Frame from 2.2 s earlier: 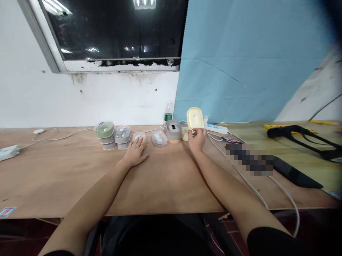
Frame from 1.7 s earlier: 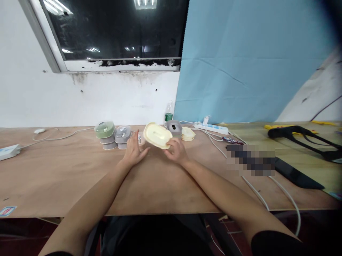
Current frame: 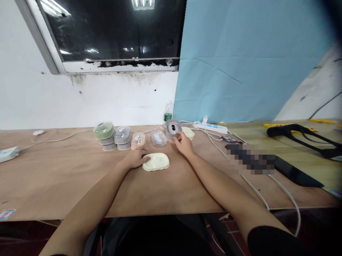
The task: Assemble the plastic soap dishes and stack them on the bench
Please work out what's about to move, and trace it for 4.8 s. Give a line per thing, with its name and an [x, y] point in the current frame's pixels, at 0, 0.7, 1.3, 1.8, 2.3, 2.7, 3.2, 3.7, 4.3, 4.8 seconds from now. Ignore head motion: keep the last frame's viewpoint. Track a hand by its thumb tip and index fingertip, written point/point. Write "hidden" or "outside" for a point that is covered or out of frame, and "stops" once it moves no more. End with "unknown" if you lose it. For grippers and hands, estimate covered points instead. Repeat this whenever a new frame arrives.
gray slotted soap tray: [173, 128] [173, 128] [163, 130] [156, 143] [156, 155] [155, 159] stops
left hand: [150, 157]/[151, 157] [150, 158]/[151, 156] [150, 154]/[149, 144] [145, 147]/[145, 140] [147, 149]/[140, 157] [148, 153]/[141, 161] [149, 152]/[142, 160] [148, 152]/[145, 157] stops
right hand: [175, 138]/[176, 134] [175, 138]/[176, 135] [166, 143]/[171, 139] [168, 149]/[167, 142] [164, 148]/[171, 153] [162, 154]/[170, 157] [166, 144]/[166, 138] [165, 146]/[166, 143] [164, 145]/[168, 142] [165, 144]/[165, 145]

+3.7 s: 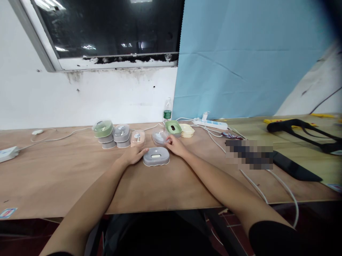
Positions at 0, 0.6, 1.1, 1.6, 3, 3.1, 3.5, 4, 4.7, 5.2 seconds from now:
clear soap dish lid: [160, 137] [161, 137] [160, 137] [159, 135] [156, 150] [156, 150] [156, 153] [156, 152] stops
left hand: [148, 149]/[144, 155] [147, 148]/[143, 155] [147, 148]/[144, 154] [147, 148]/[144, 153] [148, 150]/[140, 159] [148, 150]/[141, 159] [148, 150]/[139, 161] [148, 150]/[141, 158] [152, 163]/[153, 143] [153, 162]/[154, 144]
right hand: [165, 143]/[166, 140] [163, 143]/[168, 139] [164, 141]/[164, 143] [165, 140]/[167, 137] [163, 143]/[164, 150] unknown

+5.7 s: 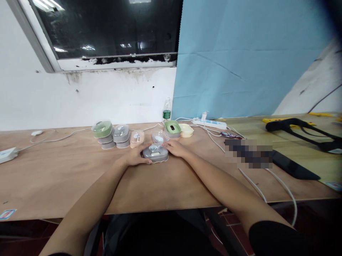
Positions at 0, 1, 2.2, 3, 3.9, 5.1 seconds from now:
cream soap dish base: [155, 158] [152, 145] hidden hidden hidden hidden
gray slotted soap tray: [155, 154] [151, 142] [122, 129] [125, 131] [119, 131] [119, 129]
clear soap dish lid: [155, 150] [150, 139] [121, 127] [124, 128] [119, 129] [118, 127]
left hand: [152, 163]/[153, 144] [148, 155]/[144, 134] [128, 137]/[114, 126] [129, 139]/[116, 127] [125, 134]/[110, 126] [125, 135]/[108, 127]
right hand: [162, 144]/[166, 151] [167, 137]/[168, 149] [163, 141]/[167, 150] stops

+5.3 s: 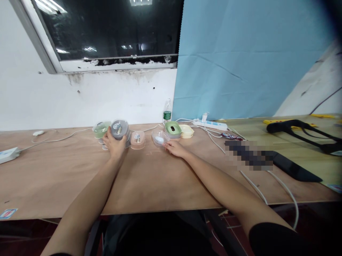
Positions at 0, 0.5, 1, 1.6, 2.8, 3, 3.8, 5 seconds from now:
cream soap dish base: [186, 130] [186, 130] [186, 130] [186, 130] [186, 130] [185, 129] [185, 129] [156, 143]
left hand: [125, 136]/[109, 127] [124, 135]/[106, 128] [125, 134]/[107, 129] [122, 133]/[108, 130] [127, 136]/[123, 130] [141, 144]/[140, 145] [146, 155]/[144, 150] [143, 146]/[144, 138]
right hand: [163, 143]/[166, 150] [162, 144]/[166, 151] [162, 145]/[167, 151] [162, 145]/[167, 151] [176, 133]/[175, 136] [184, 131]/[184, 129] [185, 136]/[185, 133] [166, 138]/[167, 139]

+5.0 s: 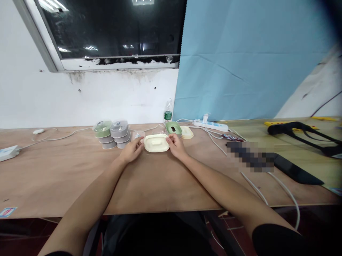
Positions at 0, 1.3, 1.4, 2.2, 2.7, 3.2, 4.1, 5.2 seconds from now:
cream soap dish base: [157, 143] [154, 160] [154, 160] [153, 160] [153, 160] [153, 161] [155, 163] [151, 161]
green slotted soap tray: [174, 128] [174, 128] [173, 128] [175, 128] [178, 122] [157, 144] [155, 157] [152, 156]
left hand: [144, 145]/[144, 138] [147, 153]/[145, 155] [147, 153]/[145, 155] [147, 153]/[146, 155] [147, 153]/[146, 154] [142, 144]/[143, 136] [148, 151]/[144, 157] [145, 148]/[144, 149]
right hand: [167, 138]/[168, 139] [167, 139]/[168, 133] [172, 137]/[173, 131] [175, 137]/[178, 134] [178, 132]/[183, 131] [165, 138]/[167, 144] [161, 150]/[169, 156] [164, 144]/[163, 143]

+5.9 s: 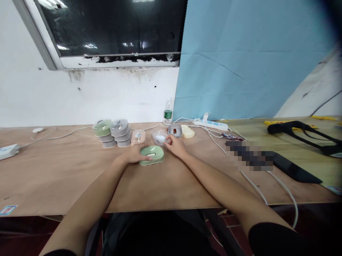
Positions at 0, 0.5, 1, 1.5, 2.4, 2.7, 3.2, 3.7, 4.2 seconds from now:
clear soap dish lid: [160, 136] [154, 136] [152, 144] [150, 150] [150, 151] [150, 151] [150, 149] [151, 149] [153, 148]
left hand: [151, 159]/[150, 146] [145, 145]/[141, 132] [144, 144]/[138, 152] [144, 147]/[138, 155] [143, 147]/[135, 155] [143, 147]/[136, 155] [143, 146]/[140, 150] [144, 147]/[144, 143] [149, 163]/[150, 143]
right hand: [165, 143]/[166, 140] [165, 142]/[166, 137] [163, 142]/[168, 148] [159, 144]/[165, 152] [159, 150]/[165, 153] [159, 150]/[165, 153] [159, 149]/[167, 152] [159, 148]/[167, 153] [161, 145]/[169, 152]

